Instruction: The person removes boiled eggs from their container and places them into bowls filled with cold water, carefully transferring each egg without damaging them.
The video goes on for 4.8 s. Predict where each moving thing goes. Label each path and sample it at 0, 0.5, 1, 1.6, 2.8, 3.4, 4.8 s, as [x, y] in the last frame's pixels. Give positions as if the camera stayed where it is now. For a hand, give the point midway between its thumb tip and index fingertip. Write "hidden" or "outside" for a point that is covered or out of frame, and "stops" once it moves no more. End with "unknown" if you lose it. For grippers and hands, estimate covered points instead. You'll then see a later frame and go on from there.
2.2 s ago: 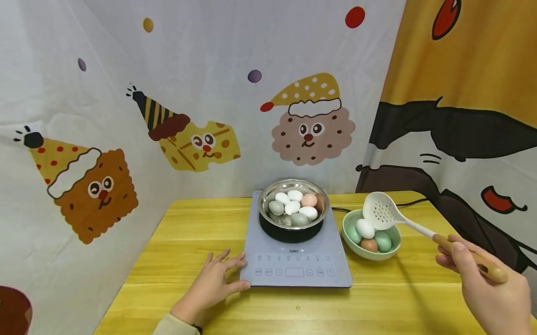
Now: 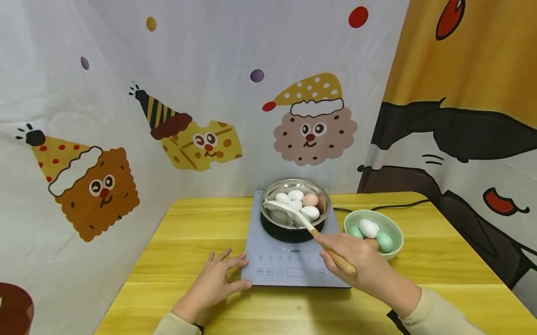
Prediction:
white slotted spoon with wooden handle: [305, 222] [320, 219] [329, 217] [362, 212] [450, 238] [430, 235] [330, 214]
gray egg: [279, 215] [280, 215] [278, 211] [303, 200] [383, 222] stops
gray egg: [300, 221] [300, 221] [300, 221] [300, 221] [300, 221] [300, 221] [288, 221]
right hand: [321, 243] [345, 229] [361, 209] [404, 208] [495, 243] [443, 263] [355, 226]

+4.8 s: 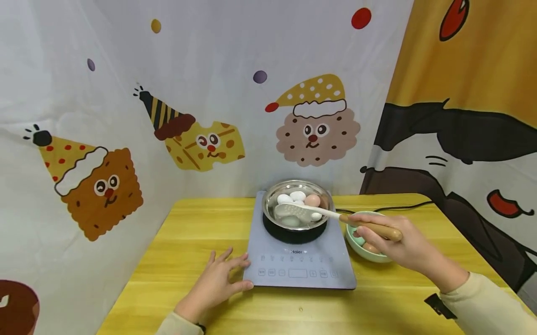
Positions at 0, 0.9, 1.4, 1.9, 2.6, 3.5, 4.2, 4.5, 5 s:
white slotted spoon with wooden handle: [332, 215] [341, 207] [401, 216] [419, 216] [445, 216] [346, 202] [339, 201] [336, 207] [330, 207]
gray egg: [290, 221] [283, 205] [328, 207] [340, 213] [358, 221] stops
white egg: [315, 215] [315, 215] [315, 215] [315, 215] [315, 215] [315, 215] [297, 222] [294, 221] [278, 214]
right hand: [357, 227] [372, 199] [445, 207] unknown

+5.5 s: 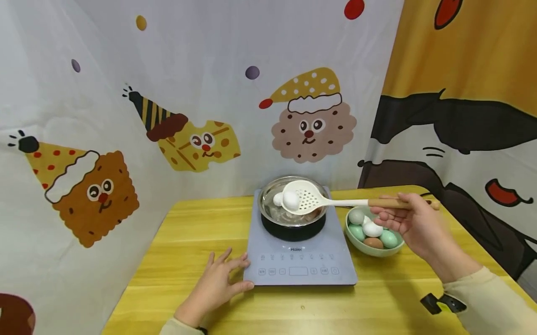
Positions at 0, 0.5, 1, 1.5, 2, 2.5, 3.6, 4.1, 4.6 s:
white slotted spoon with wooden handle: [352, 203] [458, 231] [461, 230] [447, 218] [396, 204] [324, 198] [328, 209] [353, 204] [455, 233]
white egg: [291, 200] [378, 214] [383, 214] [372, 213] stops
white egg: [294, 203] [294, 203] [294, 203] [294, 203] [294, 203] [294, 203] [276, 209] [293, 196] [376, 215]
right hand: [391, 196] [516, 233] [509, 229] [479, 225] [420, 233] [338, 214] [359, 198] [393, 196] [517, 228]

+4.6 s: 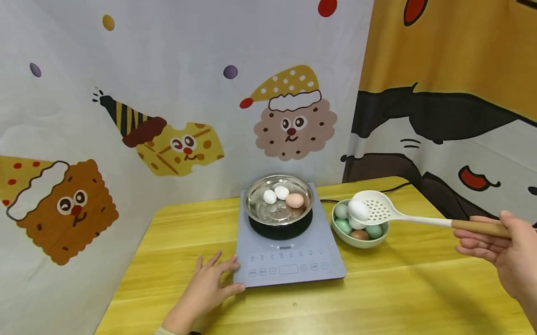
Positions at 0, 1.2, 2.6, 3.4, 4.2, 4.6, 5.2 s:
white slotted spoon with wooden handle: [432, 221] [441, 215] [323, 199] [314, 205] [312, 208] [322, 202] [421, 225]
white egg: [359, 209] [378, 216] stops
pinkish brown egg: [294, 200] [294, 200] [294, 200] [263, 209] [264, 205] [269, 194] [350, 205]
right hand: [486, 214] [468, 212] [338, 220] [341, 190] [337, 201] [355, 194] [461, 222]

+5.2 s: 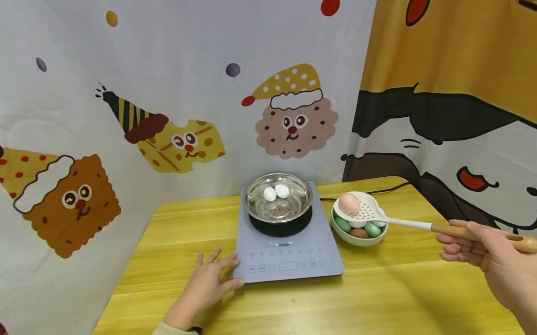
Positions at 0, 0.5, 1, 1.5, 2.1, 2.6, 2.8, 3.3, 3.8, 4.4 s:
white slotted spoon with wooden handle: [420, 225] [423, 255] [407, 250] [410, 242] [396, 228] [362, 197] [319, 184] [291, 192] [289, 206] [308, 208]
pinkish brown egg: [349, 204] [349, 226] [343, 223] [353, 218] [350, 225] stops
white egg: [269, 194] [269, 194] [269, 194] [269, 194] [269, 194] [269, 194] [269, 194] [269, 194] [260, 209] [260, 204]
right hand: [459, 222] [469, 255] [450, 246] [461, 235] [452, 226] [393, 207] [340, 203] [302, 210] [305, 220] [337, 199]

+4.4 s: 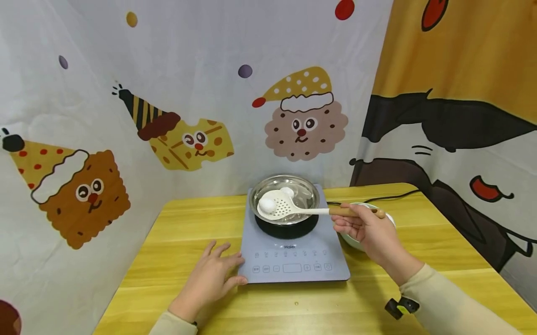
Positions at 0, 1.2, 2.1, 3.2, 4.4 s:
white slotted spoon with wooden handle: [316, 211] [465, 248] [444, 217] hidden [309, 203]
white egg: [267, 205] [383, 224] [383, 235] stops
white egg: [287, 193] [287, 193] [287, 193] [287, 193] [269, 213]
right hand: [346, 203] [534, 250] [472, 185] unknown

